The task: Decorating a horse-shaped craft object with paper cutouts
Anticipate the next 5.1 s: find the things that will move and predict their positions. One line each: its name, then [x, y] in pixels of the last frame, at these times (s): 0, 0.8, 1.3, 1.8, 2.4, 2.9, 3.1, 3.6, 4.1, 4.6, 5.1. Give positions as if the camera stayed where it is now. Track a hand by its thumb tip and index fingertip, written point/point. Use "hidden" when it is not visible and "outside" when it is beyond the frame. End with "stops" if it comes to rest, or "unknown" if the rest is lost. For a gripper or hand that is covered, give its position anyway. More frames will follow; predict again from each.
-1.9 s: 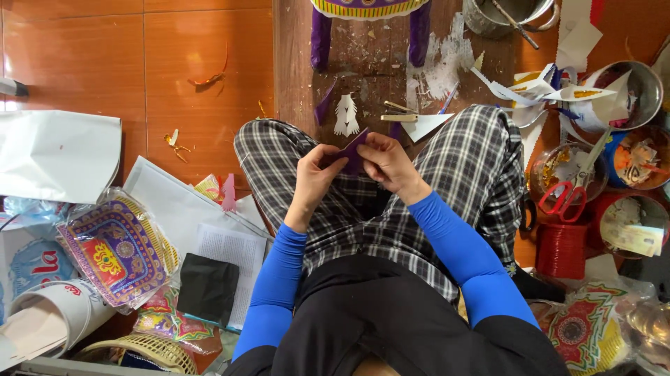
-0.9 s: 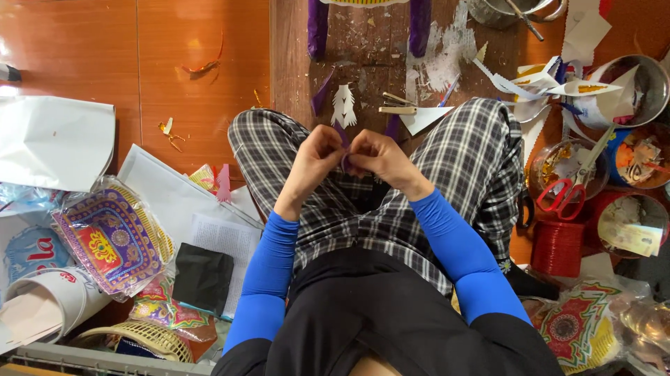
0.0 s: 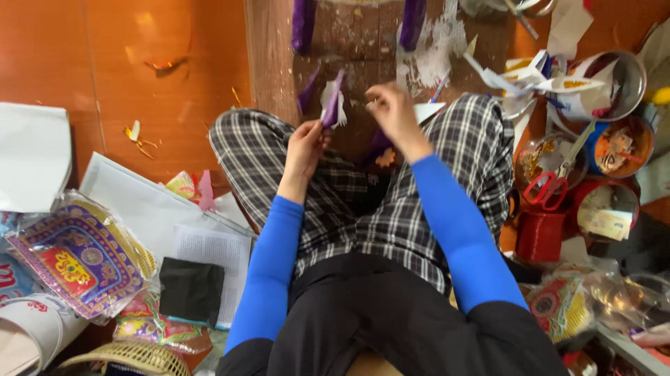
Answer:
purple paper cone: [333, 104] [359, 112] [363, 108] [282, 77] [270, 79] stops
purple paper cone: hidden hidden hidden hidden [382, 166] [371, 168] [366, 169] [350, 172] [353, 157] [346, 186] [337, 158]
white fringed paper cutout: [329, 101] [329, 101] [329, 101] [336, 107] [499, 103] [554, 171] [542, 174] stops
cream stapler: [388, 105] [347, 123] [350, 119] [358, 99] [538, 104] [606, 158] [545, 127] [457, 163] [377, 196] [371, 210] [359, 190]
left hand: [318, 122]/[322, 123] [334, 120]/[335, 120] [334, 120]/[336, 116] [302, 111]/[297, 103] [374, 179]/[384, 157] [367, 170]/[372, 163] [372, 167]/[373, 161] [355, 179]/[345, 182] [342, 169]/[337, 164] [338, 179]/[338, 177] [335, 178]/[335, 160]
right hand: [369, 105]/[367, 92] [342, 132]/[353, 132] [343, 124]/[346, 124] [350, 113]/[355, 98] [516, 105]/[534, 90] [580, 153]/[621, 150] [526, 116]/[543, 96] [351, 179]/[339, 159] [366, 154]/[374, 151] [356, 177]/[356, 173] [340, 183]/[338, 184]

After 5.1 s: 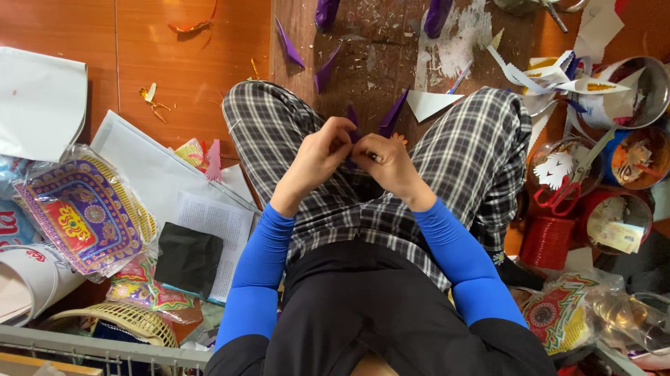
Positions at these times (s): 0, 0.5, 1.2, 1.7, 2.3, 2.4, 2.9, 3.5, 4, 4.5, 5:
purple paper cone: [354, 127] [367, 115] [364, 121] [382, 128] [312, 48] stops
purple paper cone: [394, 114] [394, 114] [394, 114] [394, 114] [394, 114] [394, 114] [365, 124] [366, 127] [356, 135] [377, 109] [364, 100]
cream stapler: [375, 159] [383, 151] [368, 144] [368, 141] [460, 110] [459, 114] [391, 142] [393, 157] [388, 156] [398, 138] [394, 136]
left hand: [349, 149]/[352, 129] [349, 142]/[355, 142] [342, 137]/[342, 132] [346, 142]/[351, 136] [365, 115]/[358, 107] [393, 138]/[380, 118] [364, 124]/[361, 98] [349, 124]/[356, 125] [361, 131]/[362, 114] [367, 139]/[363, 124] [350, 119]/[352, 120]
right hand: [354, 156]/[352, 156] [353, 145]/[363, 130] [359, 148]/[364, 132] [359, 141]/[381, 152] [483, 94]/[461, 81] [485, 97]/[464, 88] [383, 140]/[369, 124] [394, 119]/[392, 117] [366, 143]/[370, 140] [372, 132]/[379, 125] [407, 112]/[386, 105]

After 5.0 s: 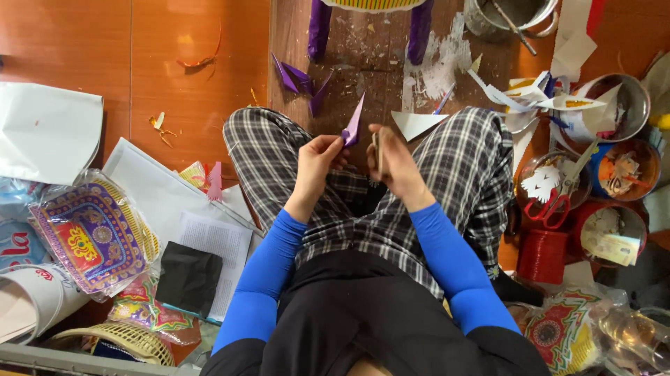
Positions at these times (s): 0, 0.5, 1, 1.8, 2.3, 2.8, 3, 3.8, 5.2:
purple paper cone: [354, 123] [371, 140] [359, 133] [358, 137] [357, 139] [362, 144] [360, 143] hidden [335, 139]
cream stapler: [380, 153] [361, 153] [379, 150] [375, 137] [362, 144] stops
left hand: [340, 140]/[342, 141] [344, 152]/[354, 144] [339, 157]/[344, 143] [355, 150]/[364, 144] [352, 144]/[354, 137] [354, 149]/[358, 141] [352, 148]/[356, 139] [357, 179]/[360, 185] [334, 145]/[345, 145]
right hand: [390, 129]/[371, 125] [349, 159]/[360, 158] [357, 150]/[363, 145] [373, 142]/[378, 147] [471, 10]/outside [464, 33]/[480, 5] [483, 53]/[495, 35] [372, 180]/[365, 184] [423, 122]/[419, 95]

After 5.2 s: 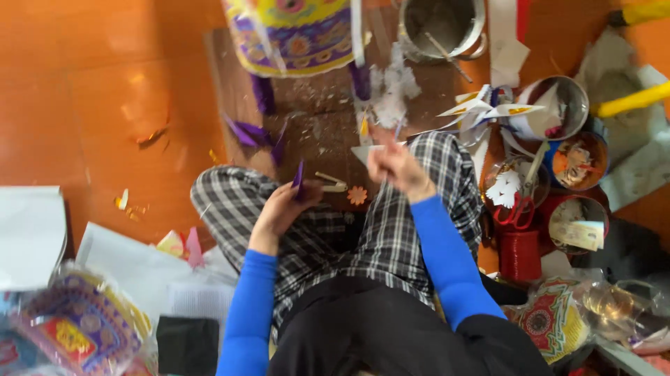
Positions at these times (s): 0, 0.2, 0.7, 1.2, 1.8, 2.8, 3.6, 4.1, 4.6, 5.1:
purple paper cone: [299, 180] [305, 174] [318, 183] [312, 187] [318, 182] [319, 187] [302, 107] stops
purple paper cone: [280, 145] [280, 145] [280, 145] [280, 145] [280, 145] [280, 145] [280, 145] [294, 146] [288, 148] [301, 159]
gold foil strip: [364, 128] [328, 164] [333, 178] hidden hidden [320, 191] hidden hidden hidden hidden
left hand: [299, 186]/[310, 184] [304, 178]/[320, 172] [309, 196]/[314, 192] [307, 195]/[309, 184] [313, 193]/[311, 186] [315, 197]/[316, 191] [292, 165]/[276, 154] [298, 161]/[291, 160] [289, 159]/[289, 150] [299, 168]/[299, 159]
right hand: [375, 150]/[365, 128] [336, 196]/[326, 159] [323, 185]/[323, 176] [315, 188]/[317, 184] [317, 181]/[334, 148] [326, 179]/[336, 144] [406, 71]/[412, 56] [403, 70]/[410, 40] [394, 72]/[414, 42] [333, 159]/[323, 128]

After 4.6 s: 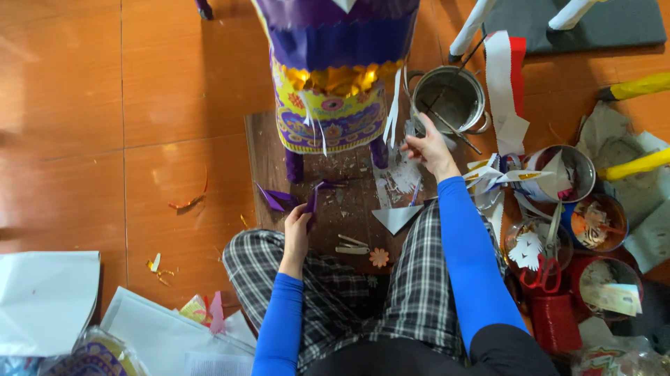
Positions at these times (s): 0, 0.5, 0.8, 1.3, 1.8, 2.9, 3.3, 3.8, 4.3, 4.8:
purple paper cone: [312, 203] [325, 214] [318, 244] [321, 251] [325, 260] [319, 218] [320, 222] [356, 215] [359, 199] [339, 208]
gold foil strip: hidden hidden hidden hidden hidden hidden hidden hidden [368, 203] [357, 216]
left hand: [311, 213]/[311, 205] [323, 220]/[322, 212] [326, 237]/[331, 230] [328, 249]/[336, 253] [326, 253]/[327, 258] [299, 226]/[311, 226] [301, 232]/[313, 231] [341, 222]/[345, 219] [353, 213]/[362, 211] [334, 220]/[347, 220]
right hand: [406, 136]/[422, 113] [357, 211]/[347, 183] [349, 233]/[331, 234] [352, 247]/[338, 249] [354, 250]/[345, 253] [531, 200]/[532, 202] [534, 194]/[531, 201] [469, 189]/[469, 187] [361, 210]/[363, 204] [358, 218]/[353, 202]

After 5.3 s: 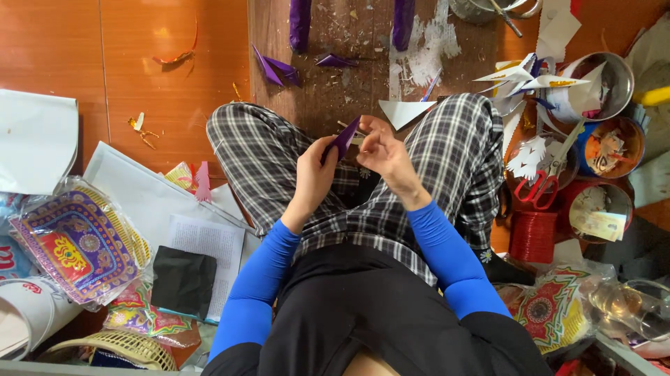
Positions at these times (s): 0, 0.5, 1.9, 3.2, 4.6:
purple paper cone: [335, 62] [335, 62] [335, 62] [331, 75] [335, 100]
purple paper cone: [342, 141] [358, 139] [350, 146] [299, 93] [324, 98]
gold foil strip: hidden hidden hidden [338, 66] [338, 94]
gold foil strip: [357, 144] hidden hidden [299, 90] [325, 94]
thin glue stick: [506, 18] [506, 18] [506, 18] [506, 18] outside
left hand: [334, 148]/[336, 138] [342, 155]/[348, 145] [342, 155]/[344, 156] [314, 117]/[315, 90] [339, 118]/[332, 119]
right hand: [355, 160]/[362, 152] [354, 143]/[373, 124] [348, 147]/[362, 116] [336, 85]/[330, 81] [511, 31]/[515, 13]

